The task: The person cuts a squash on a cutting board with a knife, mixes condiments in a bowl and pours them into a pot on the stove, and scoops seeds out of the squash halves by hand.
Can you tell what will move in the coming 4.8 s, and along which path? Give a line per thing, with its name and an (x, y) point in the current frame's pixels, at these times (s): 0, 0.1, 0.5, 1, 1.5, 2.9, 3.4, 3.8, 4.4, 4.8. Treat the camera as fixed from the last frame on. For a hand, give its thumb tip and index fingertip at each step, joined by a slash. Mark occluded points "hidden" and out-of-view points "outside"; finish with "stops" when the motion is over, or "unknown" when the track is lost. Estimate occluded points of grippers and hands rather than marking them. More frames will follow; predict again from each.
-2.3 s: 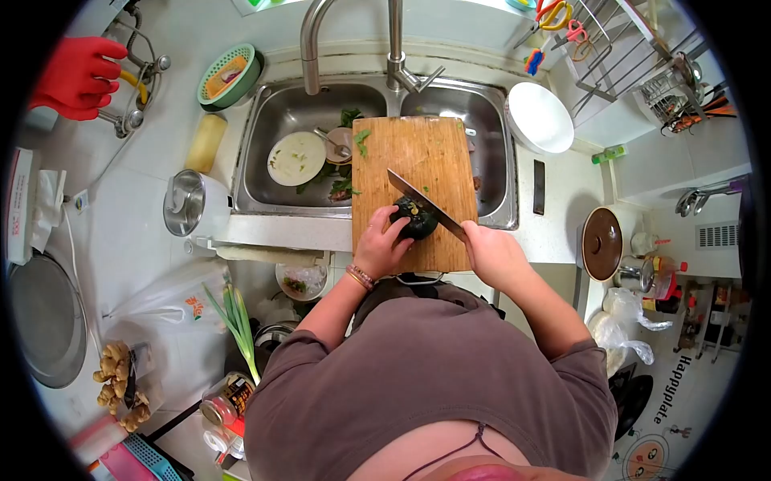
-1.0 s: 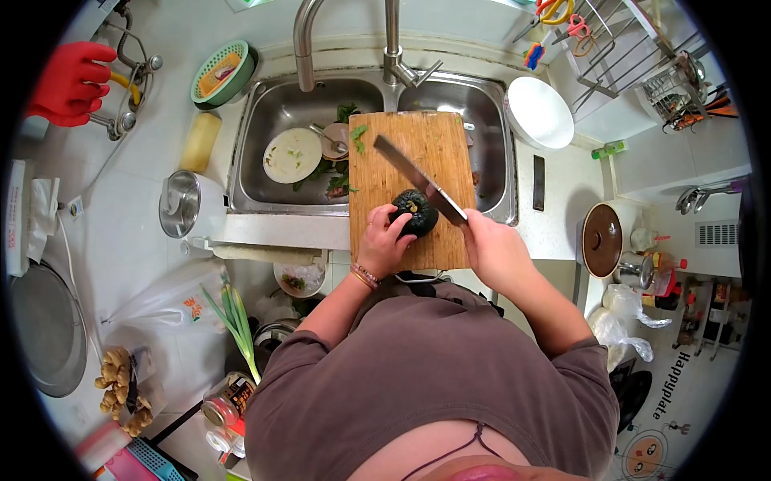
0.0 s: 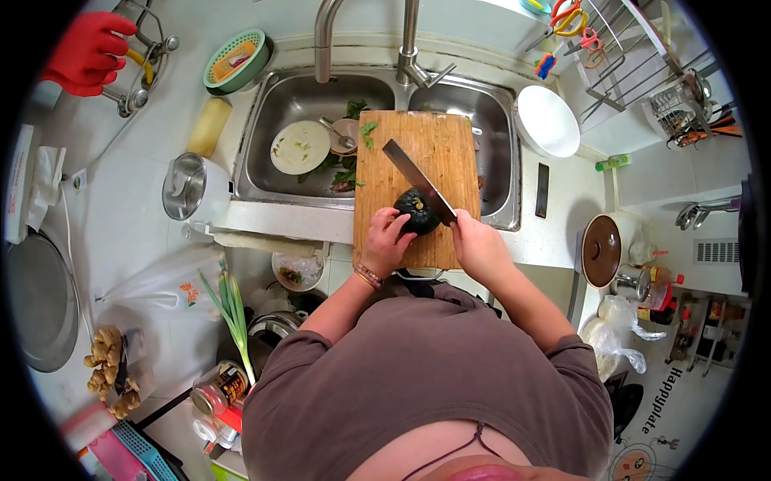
steel cleaver: (424, 188) (424, 188) (424, 189) (433, 180) (454, 183) (445, 184) (413, 188) (418, 159) (404, 191) (409, 194)
dark green squash: (417, 212) (416, 212) (416, 211) (418, 211) (421, 205) (412, 209) (405, 209) (408, 208) (407, 205) (390, 216)
left hand: (413, 234)/(408, 216) (413, 234)/(408, 216) (412, 235)/(407, 217) (414, 236)/(406, 215) (433, 223)/(418, 182) (414, 234)/(410, 188) (398, 217)/(382, 225) (397, 219)/(385, 231) (404, 214)/(381, 210) (376, 221)/(367, 205)
right hand: (455, 227)/(458, 222) (454, 226)/(457, 221) (453, 226)/(457, 222) (463, 222)/(465, 214) (459, 227)/(466, 208) (449, 224)/(455, 212) (436, 229)/(441, 228) (435, 222)/(441, 220) (428, 230)/(431, 229) (429, 225)/(436, 224)

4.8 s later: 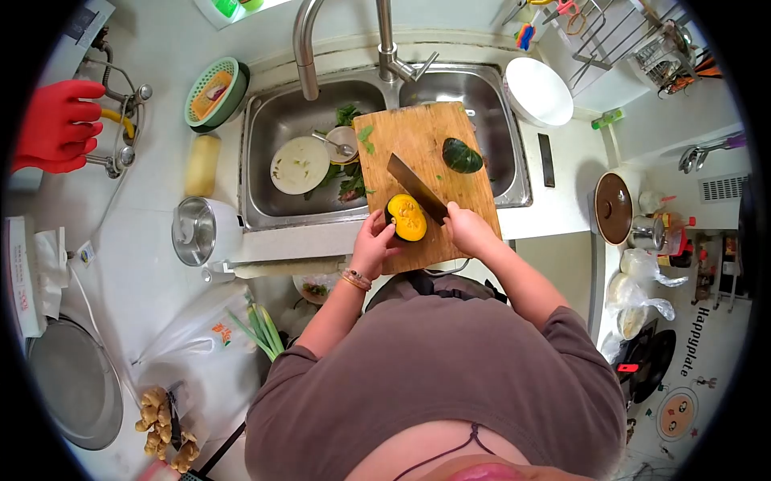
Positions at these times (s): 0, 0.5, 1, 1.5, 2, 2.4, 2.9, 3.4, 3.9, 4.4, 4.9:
steel cleaver: (420, 191) (432, 197) (447, 215) (433, 202) stops
brown ceramic pot lid: (612, 209) (612, 209) (612, 209) (612, 209) (613, 210) (615, 201) (548, 170) (525, 133) (521, 114) (490, 110) (518, 98)
left hand: (395, 226)/(382, 211) (391, 225)/(386, 206) (414, 223)/(407, 206) (397, 214)/(397, 211) (389, 197)/(374, 187) (524, 212)/(520, 203) (542, 149)/(557, 156) (555, 124)/(550, 111) (525, 100)/(531, 100) (495, 77)/(507, 87) (550, 85)/(548, 68)
right hand: (447, 219)/(453, 217) (460, 228)/(466, 228) (475, 242)/(471, 234) (451, 230)/(453, 223) (611, 237)/(603, 241) (616, 236)/(610, 233) (572, 215)/(563, 224) (547, 201)/(544, 200) (555, 141)/(559, 125) (585, 123)/(589, 120) (552, 236)/(556, 227)

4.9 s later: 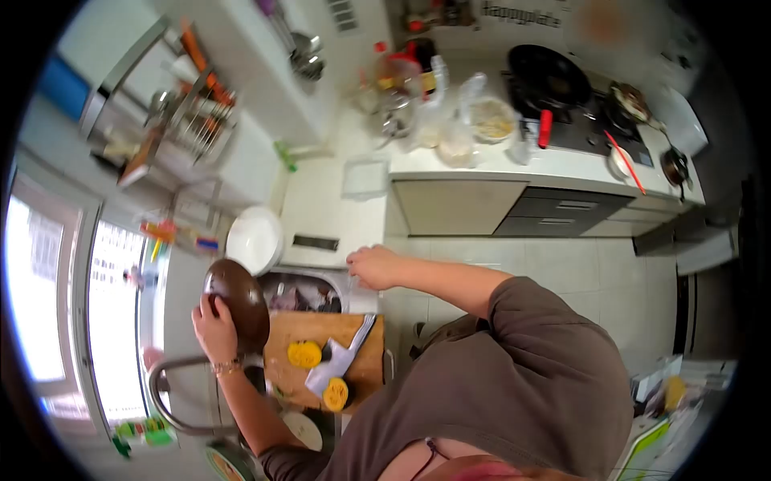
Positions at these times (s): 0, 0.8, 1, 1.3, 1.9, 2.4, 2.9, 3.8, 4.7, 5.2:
brown ceramic pot lid: (239, 305) (640, 107) (649, 98) (646, 98) (639, 103) (638, 105) (637, 105) (634, 105) stops
small white bowl: (619, 164) (619, 164) (619, 164) (619, 164) (619, 164) (619, 164) (619, 164) (619, 164) (623, 173) (515, 276)
pair of red chopsticks: (625, 162) (625, 162) (625, 162) (625, 162) (625, 162) (625, 162) (625, 162) (625, 162) (623, 163) (511, 290)
left hand: (217, 300)/(207, 294) (650, 92)/(644, 80) (656, 88)/(649, 77) (652, 89)/(647, 82) (647, 99)/(641, 93) (644, 98)/(639, 91) (642, 99)/(638, 92) (640, 101)/(637, 92) (622, 182)/(607, 170) (515, 288)/(493, 283)
right hand: (361, 280)/(356, 271) (625, 260)/(622, 256) (641, 255)/(639, 254) (653, 248)/(651, 250) (659, 232)/(658, 232) (659, 230)/(658, 230) (656, 231)/(655, 232) (655, 221)/(654, 221) (635, 185)/(634, 192) (545, 285)/(549, 294)

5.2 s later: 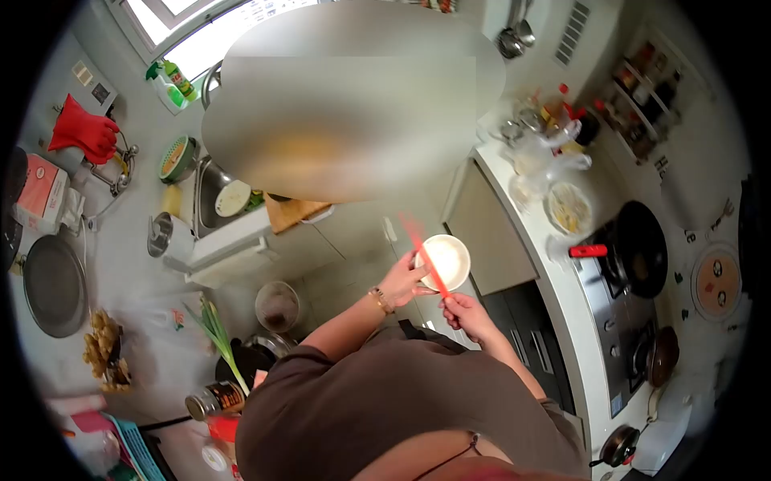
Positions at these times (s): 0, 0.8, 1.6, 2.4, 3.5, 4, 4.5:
small white bowl: (442, 262) (411, 162) (400, 141) stops
pair of red chopsticks: (428, 260) (402, 178) (390, 149) (391, 147) (392, 123) (388, 130) (387, 133)
sauce bottle with gold cap and purple neck label: hidden (650, 80) (650, 80) (635, 15) (462, 138) (460, 151) (456, 153)
left hand: (431, 264)/(428, 250) (400, 166)/(401, 164) (392, 138)/(389, 143) (382, 133)/(359, 138) (471, 142)/(452, 127) (420, 151)/(419, 159) (416, 160)/(419, 161)
right hand: (447, 298)/(441, 308) (473, 177)/(472, 178) (662, 74)/(682, 80) outside (447, 129)/(450, 111) (441, 145)/(442, 128) (438, 149)/(435, 134)

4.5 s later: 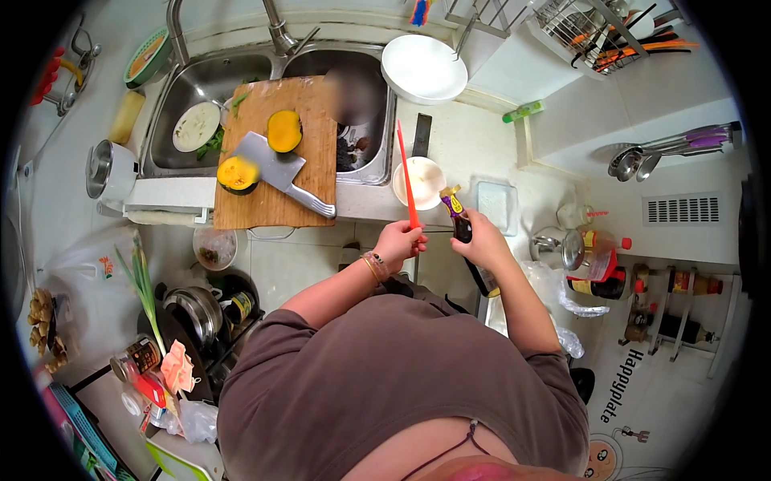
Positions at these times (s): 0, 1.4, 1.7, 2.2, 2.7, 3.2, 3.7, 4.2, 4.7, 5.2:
sauce bottle with gold cap and purple neck label: (471, 244) (474, 242) (473, 240) (475, 238) (481, 232) (631, 285) (723, 336) (696, 304) (690, 306) (689, 306)
left hand: (421, 229)/(425, 229) (410, 231)/(414, 230) (407, 228)/(412, 227) (409, 218)/(406, 223) (494, 242)/(513, 220) (655, 294)/(669, 266) (642, 216)/(658, 183) (477, 182)/(472, 159) (485, 196)/(480, 175) (502, 207)/(497, 190)
right hand: (454, 241)/(465, 213) (460, 243)/(471, 220) (461, 241)/(472, 219) (461, 239)/(473, 217) (469, 242)/(493, 206) (634, 296)/(677, 283) unknown

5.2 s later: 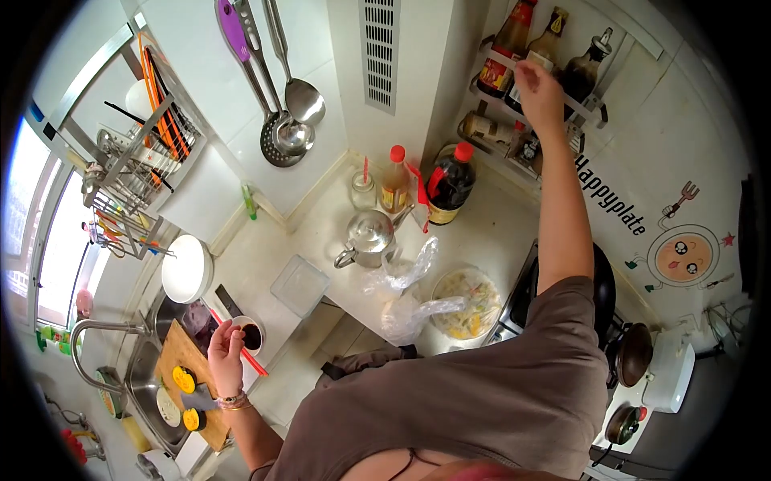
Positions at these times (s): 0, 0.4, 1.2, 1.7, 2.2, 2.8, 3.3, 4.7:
small white bowl: (247, 335) (247, 335) (247, 335) (247, 335) (245, 336) (243, 332) (257, 314) (282, 282)
pair of red chopsticks: (239, 343) (239, 343) (239, 343) (239, 343) (237, 341) (234, 336) (244, 319) (261, 289)
small seasoning spoon with red handle: (365, 171) (365, 171) (365, 171) (365, 171) (356, 178) (371, 167) (369, 160) (306, 249)
left hand: (235, 332)/(231, 321) (232, 339)/(228, 329) (235, 363)/(231, 353) (235, 367)/(241, 368) (240, 346)/(244, 339) (238, 342)/(245, 336) (248, 325)/(255, 316) (265, 290)/(274, 285)
right hand: (516, 69)/(519, 66) (441, 197)/(439, 196) (415, 167)/(419, 163) (349, 160)/(354, 152) (352, 168)/(354, 166) (371, 149)/(374, 149) (367, 137)/(368, 137) (317, 223)/(312, 227)

